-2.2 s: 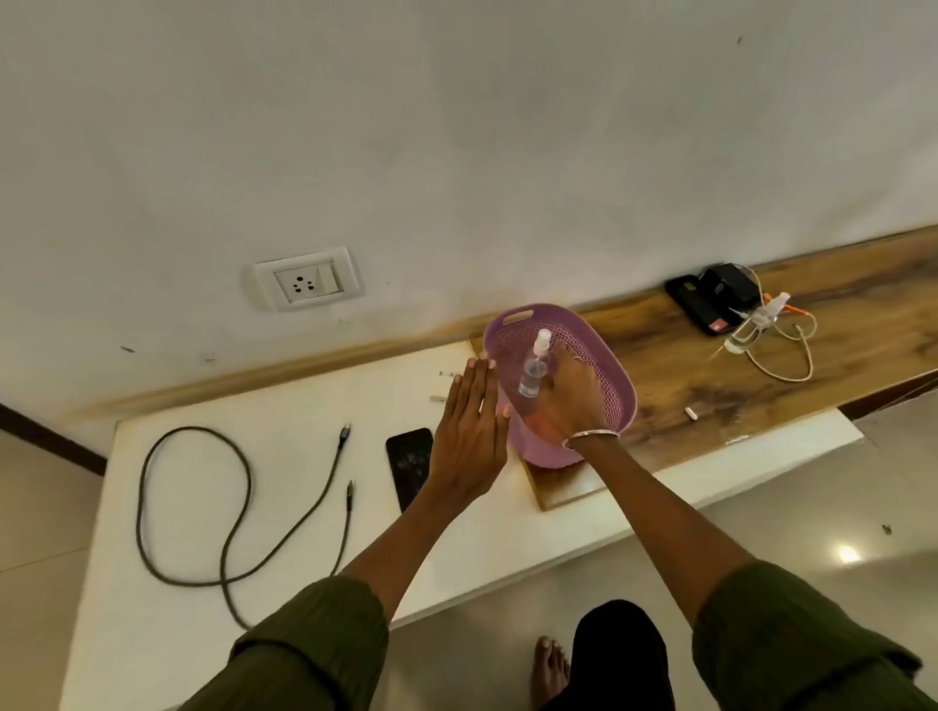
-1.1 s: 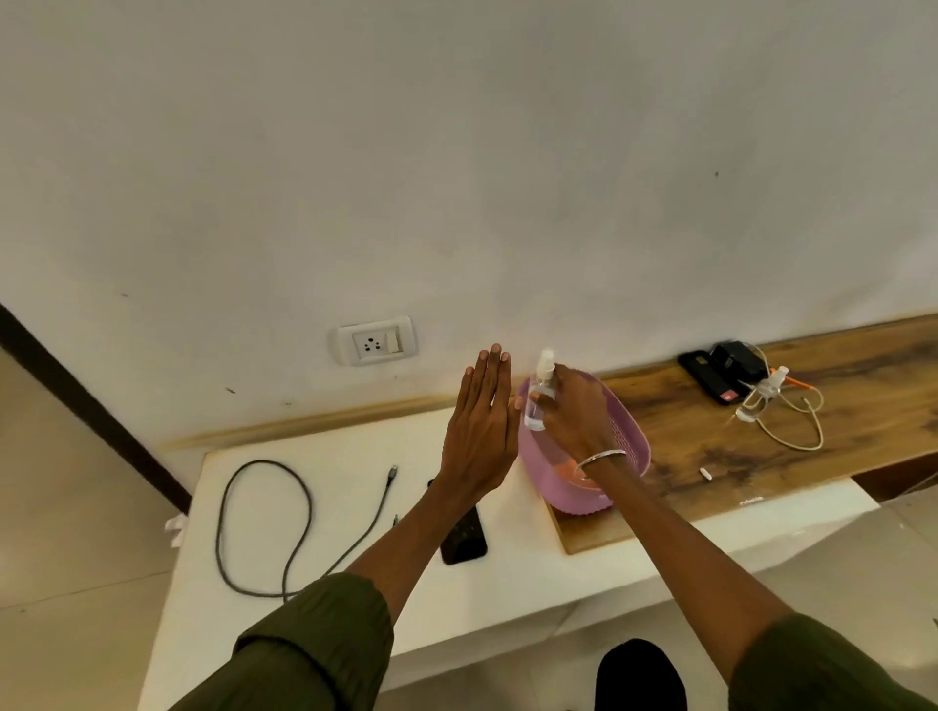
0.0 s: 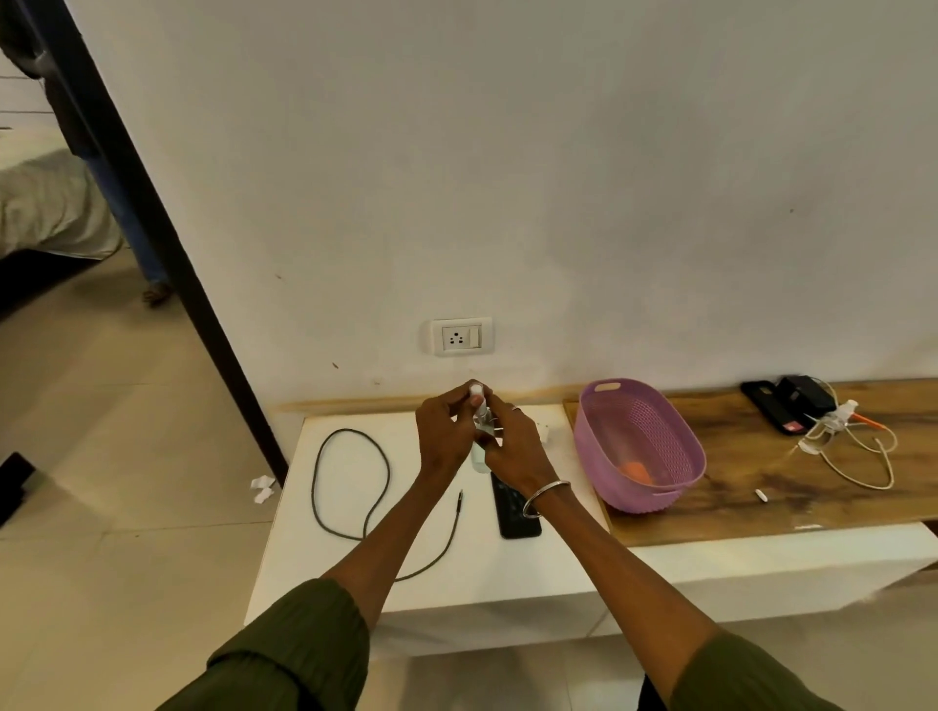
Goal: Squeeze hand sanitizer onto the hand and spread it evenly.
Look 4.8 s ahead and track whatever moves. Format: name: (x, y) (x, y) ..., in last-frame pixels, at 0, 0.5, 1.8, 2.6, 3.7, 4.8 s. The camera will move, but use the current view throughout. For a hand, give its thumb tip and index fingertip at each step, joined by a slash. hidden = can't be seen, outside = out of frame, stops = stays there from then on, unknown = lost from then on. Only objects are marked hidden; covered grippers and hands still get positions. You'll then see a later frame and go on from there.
small clear spray bottle: (482, 435) (495, 419) (512, 418) (516, 430) (560, 495) (560, 495)
small clear bottle cap: (476, 391) (479, 384) (498, 378) (501, 374) (460, 452) (463, 499)
left hand: (474, 390)/(486, 391) (482, 383)/(480, 376) (510, 376)/(508, 378) (516, 378)/(511, 373) (466, 461)/(463, 456) (479, 501)/(467, 488)
right hand: (471, 435)/(479, 393) (479, 421)/(491, 390) (498, 412)/(509, 388) (501, 426)/(520, 408) (538, 483)/(546, 451) (545, 490)/(546, 458)

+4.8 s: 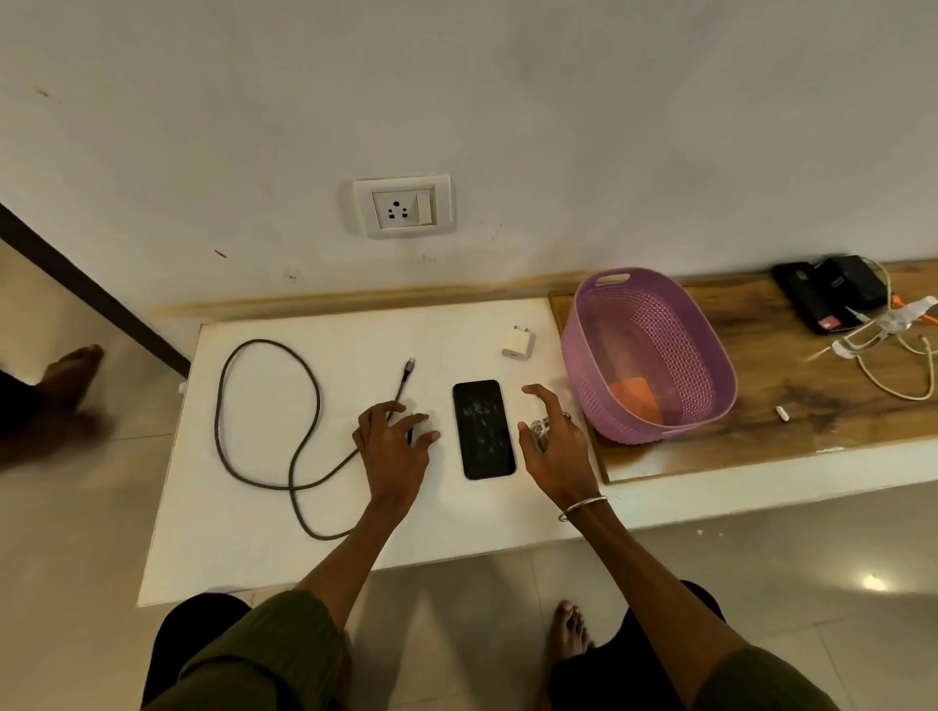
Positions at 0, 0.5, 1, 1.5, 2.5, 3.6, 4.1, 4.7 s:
small clear spray bottle: (541, 432) (545, 428) (540, 435) (540, 436) (558, 457) (525, 421) (474, 405) (461, 415)
small clear bottle cap: (416, 432) (418, 428) (420, 422) (422, 417) (422, 417) (416, 407) (454, 346) (467, 333)
left hand: (436, 434)/(422, 418) (456, 458)/(426, 415) (492, 498)/(457, 400) (488, 491)/(455, 388) (487, 489)/(451, 390) (421, 414)/(423, 398) (453, 358)/(456, 330) (465, 325)/(472, 309)
right hand: (522, 425)/(526, 385) (527, 419)/(532, 377) (522, 427)/(526, 385) (527, 429)/(526, 392) (546, 448)/(548, 411) (503, 416)/(524, 377) (445, 407)/(456, 378) (427, 380)/(433, 354)

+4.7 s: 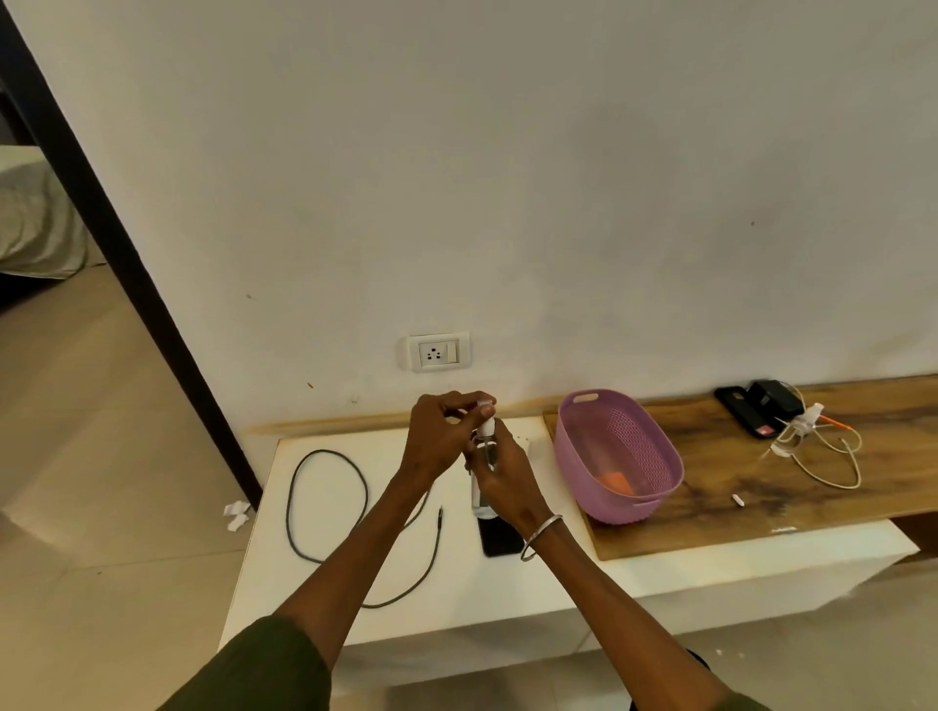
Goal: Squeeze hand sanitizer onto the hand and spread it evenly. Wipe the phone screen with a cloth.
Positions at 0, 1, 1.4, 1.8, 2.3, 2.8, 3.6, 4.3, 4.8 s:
small clear spray bottle: (484, 472) (478, 475) (500, 475) (572, 404) (590, 422) (590, 434) stops
small clear bottle cap: (487, 413) (475, 420) (498, 420) (575, 364) (604, 391) (599, 406) stops
orange cloth: (614, 482) (614, 482) (614, 482) (614, 482) (614, 482) (614, 482) (603, 474) (615, 431) (524, 462)
left hand: (486, 406)/(489, 399) (473, 410)/(484, 406) (495, 413)/(508, 407) (481, 446)/(486, 436) (465, 495)/(473, 484) (465, 505)/(473, 487) (475, 511)/(477, 495) (470, 525)/(472, 503) (482, 555)/(447, 482)
right hand: (464, 442)/(468, 425) (452, 439)/(454, 426) (490, 430)/(485, 435) (571, 375)/(563, 381) (594, 402)/(594, 406) (590, 421)/(593, 420) (611, 468)/(608, 464) (630, 421)/(627, 422) (542, 462)/(533, 444)

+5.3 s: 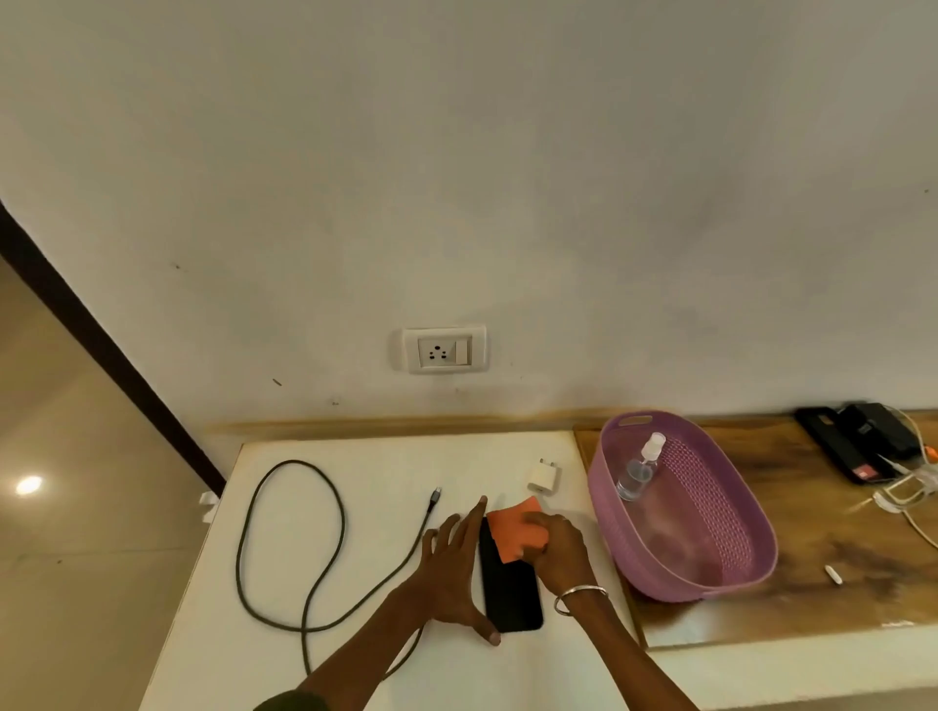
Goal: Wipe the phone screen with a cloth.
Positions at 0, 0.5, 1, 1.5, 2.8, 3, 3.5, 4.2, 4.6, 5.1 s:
orange cloth: (514, 529) (509, 527) (520, 559) (536, 612) (507, 529) (510, 528) (503, 531) (510, 521) (507, 524) (502, 569)
right hand: (521, 546)/(528, 517) (510, 554)/(505, 509) (514, 600)/(520, 535) outside/(527, 595) (487, 566)/(474, 536) (478, 572)/(498, 549) (506, 569)/(507, 539) (483, 547)/(485, 529) (484, 562)/(483, 525) (486, 620)/(475, 579)

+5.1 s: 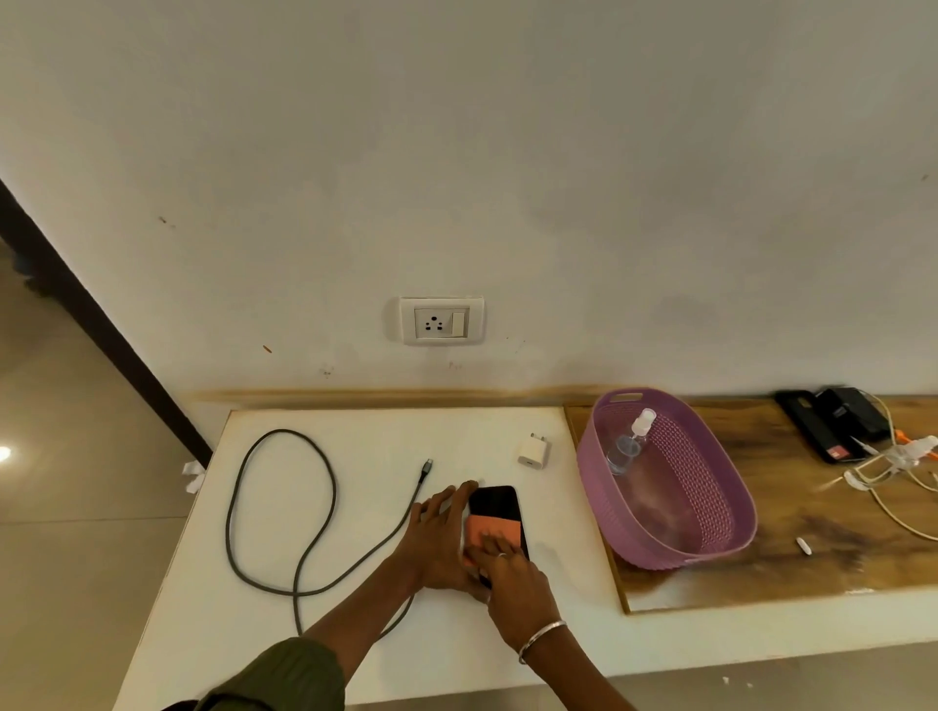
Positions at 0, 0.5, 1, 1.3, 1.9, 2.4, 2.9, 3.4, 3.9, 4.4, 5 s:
orange cloth: (494, 537) (502, 562) (515, 565) (514, 562) (503, 497) (499, 495) (498, 502) (496, 523) (499, 544) (501, 556) (530, 578)
right hand: (475, 585)/(466, 547) (496, 614)/(485, 559) (508, 604)/(513, 547) (502, 600)/(513, 541) (494, 527)/(495, 491) (480, 528)/(473, 495) (475, 526)/(486, 519) (491, 568)/(470, 535) (505, 583)/(480, 548) (520, 599)/(483, 558) (549, 628)/(510, 582)

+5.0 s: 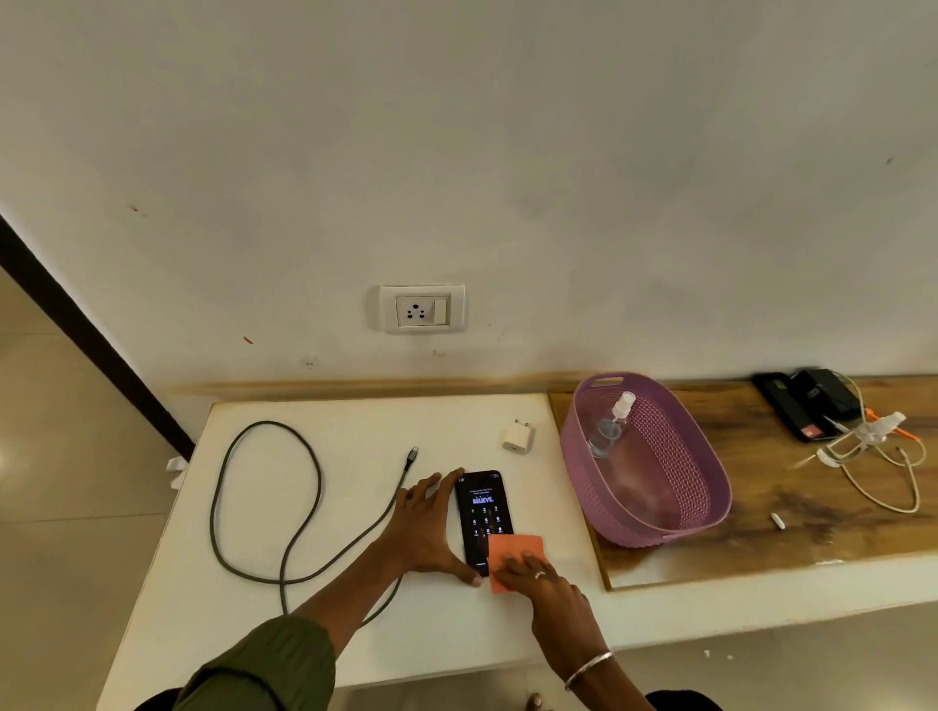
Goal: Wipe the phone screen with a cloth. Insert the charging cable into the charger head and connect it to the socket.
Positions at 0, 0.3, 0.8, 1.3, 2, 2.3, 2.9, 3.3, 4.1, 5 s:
orange cloth: (514, 560) (517, 592) (606, 447) (629, 470) (633, 493) stops
white charger head: (516, 435) (516, 435) (516, 435) (516, 435) (516, 435) (516, 435) (516, 435) (516, 435) (515, 435) (492, 440)
left hand: (484, 580)/(459, 466) (485, 581)/(460, 466) (480, 588)/(498, 480) (478, 583)/(510, 484) (479, 582)/(511, 486) (475, 603)/(504, 492) (470, 586)/(461, 491) (370, 578)/(368, 513) (392, 484)/(379, 493) (436, 455)/(441, 448)
right hand: (533, 608)/(496, 564) (534, 621)/(499, 592) (632, 481)/(610, 449) (642, 479)/(627, 467) (672, 478)/(641, 461) (778, 492)/(739, 467) (757, 603)/(725, 556) (580, 598)/(550, 556) (526, 461)/(506, 428) (482, 478)/(480, 436)

